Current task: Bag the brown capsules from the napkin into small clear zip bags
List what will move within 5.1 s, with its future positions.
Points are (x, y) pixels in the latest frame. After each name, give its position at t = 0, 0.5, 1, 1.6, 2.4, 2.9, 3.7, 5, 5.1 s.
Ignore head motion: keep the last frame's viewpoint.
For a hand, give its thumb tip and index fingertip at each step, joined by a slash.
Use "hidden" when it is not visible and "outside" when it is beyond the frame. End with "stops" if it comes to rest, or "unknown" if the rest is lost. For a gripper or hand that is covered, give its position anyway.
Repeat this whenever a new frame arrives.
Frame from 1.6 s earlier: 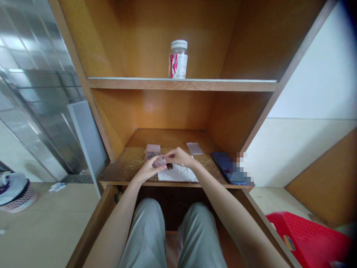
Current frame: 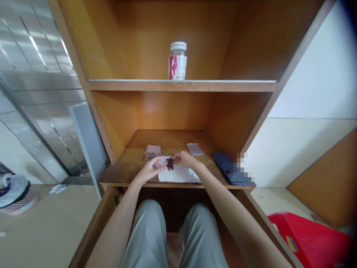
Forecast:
left hand: (166, 168)/(166, 159) (166, 167)/(165, 158) (165, 165)/(164, 158) (151, 154)/(161, 156) (163, 161)/(163, 157) (163, 162)/(163, 158) stops
right hand: (176, 162)/(173, 162) (167, 158)/(166, 158) (174, 158)/(172, 159) (174, 158)/(173, 158) (169, 154)/(168, 156) (174, 169)/(174, 170) (170, 155)/(169, 155) (175, 165)/(173, 167) (175, 165)/(173, 168)

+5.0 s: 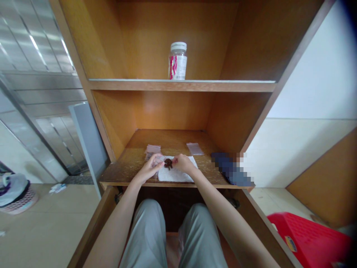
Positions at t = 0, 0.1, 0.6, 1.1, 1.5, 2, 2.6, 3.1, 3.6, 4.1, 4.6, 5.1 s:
small clear zip bag: (158, 161) (158, 161) (159, 160) (160, 160) (160, 159) (161, 165) (162, 168) (163, 169) (165, 170) (163, 175) stops
left hand: (164, 163)/(164, 158) (164, 163)/(164, 158) (164, 163)/(164, 156) (161, 161)/(160, 157) (160, 161)/(158, 162) (164, 167)/(160, 164) (161, 161)/(162, 161) (160, 160)/(162, 163) (161, 162)/(162, 167) stops
right hand: (174, 164)/(173, 167) (174, 165)/(173, 167) (166, 157)/(164, 158) (165, 157)/(165, 158) (169, 156)/(170, 152) (166, 163)/(166, 160) (166, 164)/(167, 163) (168, 160)/(168, 163) (169, 161)/(168, 164) (165, 164)/(164, 165) (165, 166)/(163, 166) (167, 163)/(165, 165)

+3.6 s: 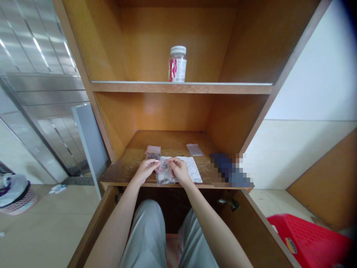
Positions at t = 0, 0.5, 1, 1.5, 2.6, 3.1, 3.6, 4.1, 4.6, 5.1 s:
small clear zip bag: (165, 170) (163, 175) (164, 177) (165, 175) (167, 173) (169, 169) (155, 144) (156, 149) stops
left hand: (161, 163)/(162, 167) (162, 165)/(162, 167) (163, 166)/(163, 167) (162, 164)/(162, 168) (160, 161)/(158, 167) (163, 164)/(162, 169) (148, 142)/(149, 144) (149, 143)/(149, 142) (151, 147)/(148, 144) (153, 155)/(153, 154)
right hand: (169, 161)/(168, 165) (165, 165)/(164, 166) (165, 166)/(163, 167) (167, 163)/(165, 165) (170, 159)/(169, 166) (174, 156)/(170, 157) (174, 157)/(169, 157) (172, 158)/(167, 160) (166, 165)/(161, 164) (169, 160)/(165, 158)

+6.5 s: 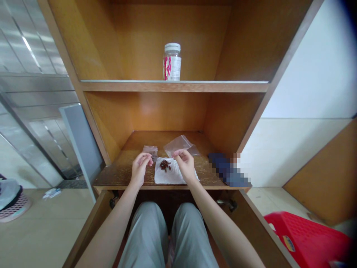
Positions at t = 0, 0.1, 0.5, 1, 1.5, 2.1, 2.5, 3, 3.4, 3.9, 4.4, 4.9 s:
small clear zip bag: (178, 146) (171, 151) (172, 154) (168, 158) (168, 161) (169, 162) (171, 161) (171, 160) (171, 159) (169, 159) (166, 159) (164, 161)
left hand: (150, 157)/(151, 157) (151, 153)/(153, 152) (165, 151)/(165, 152) (171, 157)/(171, 159) (168, 157)/(169, 159) (171, 159)/(168, 161) (169, 160)/(169, 163) (171, 161)/(173, 164) (174, 168)/(176, 155) (170, 166)/(172, 152) (169, 166)/(169, 151) (169, 167)/(168, 154)
right hand: (175, 154)/(175, 155) (171, 159)/(170, 161) (171, 161)/(169, 160) (172, 161)/(170, 159) (172, 161)/(169, 160) (171, 162)/(169, 162) (171, 162)/(170, 163) (174, 160)/(174, 161) (176, 158)/(175, 159) (175, 159)/(176, 157) (172, 160)/(171, 160) (172, 161)/(170, 161)

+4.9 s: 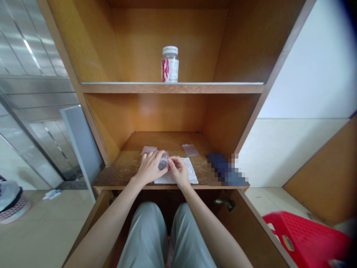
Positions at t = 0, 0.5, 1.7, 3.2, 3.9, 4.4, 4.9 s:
small clear zip bag: (163, 161) (153, 161) stops
left hand: (168, 167)/(166, 155) (157, 164)/(156, 157) stops
right hand: (170, 161)/(168, 161) (173, 160)/(171, 159) (170, 164)/(168, 165) (165, 154)/(164, 155) (167, 166)/(168, 166) (159, 155)/(157, 157) (167, 167)/(171, 166)

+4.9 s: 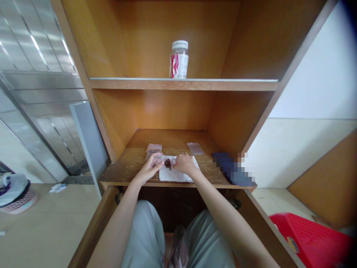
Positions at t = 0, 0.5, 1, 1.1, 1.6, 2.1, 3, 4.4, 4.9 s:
small clear zip bag: (158, 160) (159, 160) (159, 160) (159, 160) (159, 160) (159, 159) (165, 158) (166, 170) (165, 170)
brown capsule: (174, 165) (168, 154) hidden hidden hidden hidden hidden hidden hidden
left hand: (163, 163)/(163, 157) (164, 164)/(163, 156) (164, 164)/(163, 156) (164, 164)/(163, 156) (164, 165)/(163, 156) (163, 165)/(159, 156) (166, 161)/(163, 161) (166, 160)/(166, 163) (166, 160)/(166, 165)
right hand: (173, 164)/(177, 164) (168, 153)/(167, 155) (169, 167)/(172, 169) (170, 167)/(172, 169) (166, 154)/(165, 156) (164, 159)/(163, 159) (171, 159)/(171, 160) (171, 159)/(170, 163) (171, 160)/(169, 163)

